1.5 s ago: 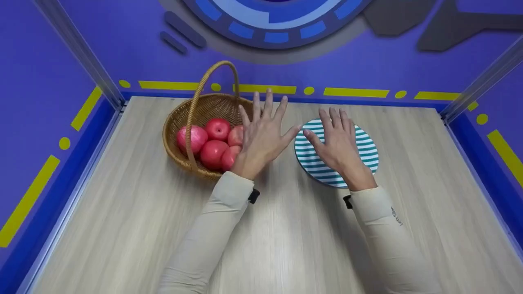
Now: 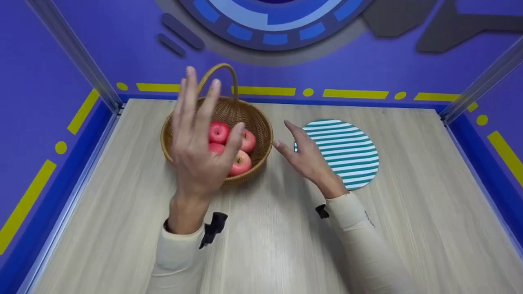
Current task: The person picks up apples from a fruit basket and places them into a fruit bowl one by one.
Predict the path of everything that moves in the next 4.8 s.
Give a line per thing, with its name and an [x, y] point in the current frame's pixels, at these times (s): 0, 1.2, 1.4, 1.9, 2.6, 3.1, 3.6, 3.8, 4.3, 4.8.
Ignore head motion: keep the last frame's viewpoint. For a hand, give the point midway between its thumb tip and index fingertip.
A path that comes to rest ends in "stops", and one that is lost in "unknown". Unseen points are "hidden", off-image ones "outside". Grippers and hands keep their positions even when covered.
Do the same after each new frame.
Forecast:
wicker basket with handle: [217, 140] [217, 140] [216, 140] [219, 139] [220, 139] [221, 139] [227, 138] [230, 138] [238, 137] [242, 136]
left hand: [231, 106] [164, 134] [167, 137] [171, 140] [171, 140] [173, 139] [178, 139] [181, 138] [191, 136] [199, 136]
right hand: [283, 135] [266, 141] [267, 141] [268, 142] [270, 142] [271, 142] [277, 142] [280, 142] [288, 140] [292, 140]

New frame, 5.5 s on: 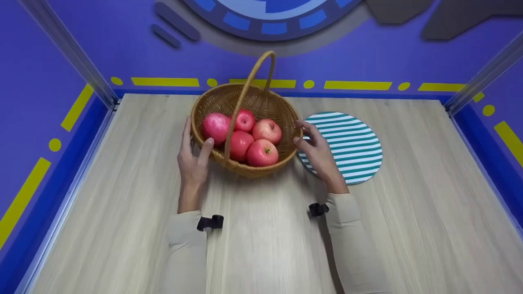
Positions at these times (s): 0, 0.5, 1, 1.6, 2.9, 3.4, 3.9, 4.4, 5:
pale red apple: [266, 132] [266, 132] [266, 132] [266, 132] [266, 132] [268, 128] [274, 121] [284, 116] [315, 101]
right hand: [298, 133] [305, 133] [292, 123] [276, 126] [269, 136] [270, 131] [278, 122] [290, 117] [321, 104]

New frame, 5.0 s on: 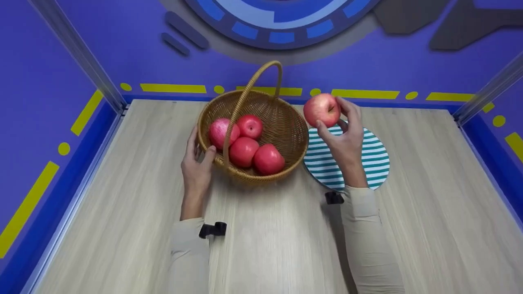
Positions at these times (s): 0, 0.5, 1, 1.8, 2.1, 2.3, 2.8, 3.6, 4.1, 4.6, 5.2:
pale red apple: [322, 111] [344, 109] [347, 113] [344, 116] [340, 117] [339, 120] [338, 126] stops
right hand: [327, 113] [350, 111] [354, 114] [350, 116] [345, 118] [345, 120] [345, 125] [344, 125] [345, 125] [347, 117] [331, 115]

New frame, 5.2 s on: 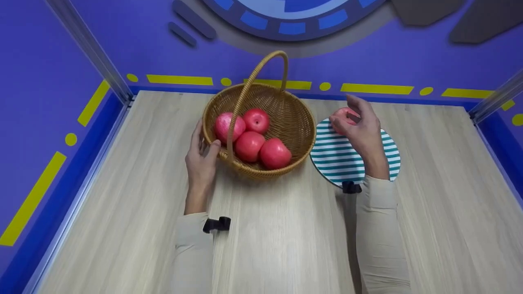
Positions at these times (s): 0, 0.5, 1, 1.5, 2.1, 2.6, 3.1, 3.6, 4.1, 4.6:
red apple: [275, 154] [275, 154] [275, 154] [275, 154] [275, 154] [275, 154] [276, 156] [276, 157] [276, 155] [282, 136]
right hand: [341, 110] [322, 115] [311, 120] [305, 125] [282, 141] [274, 152] [277, 155] [278, 158] [278, 157] [281, 136]

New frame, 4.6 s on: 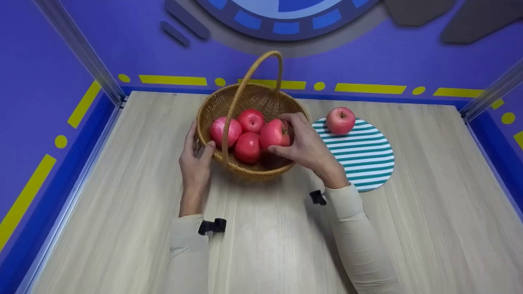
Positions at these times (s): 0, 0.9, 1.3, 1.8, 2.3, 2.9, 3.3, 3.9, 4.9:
red apple: [277, 136] [293, 121] [307, 117] [320, 116] [328, 118] [329, 121] [327, 126] [324, 133] [321, 138]
right hand: [276, 136] [294, 119] [307, 116] [320, 115] [329, 117] [329, 120] [325, 125] [322, 132] [320, 138]

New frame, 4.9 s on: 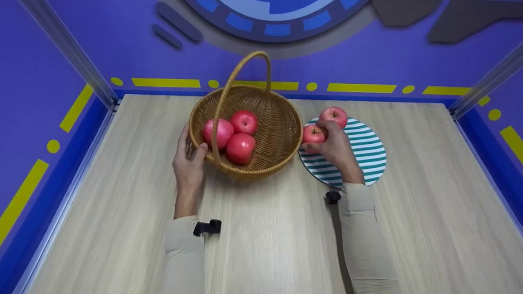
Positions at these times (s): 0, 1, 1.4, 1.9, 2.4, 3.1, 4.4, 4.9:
right hand: [313, 138] [317, 136] [318, 127] [318, 123] [294, 136] [260, 140] [248, 148] [249, 153]

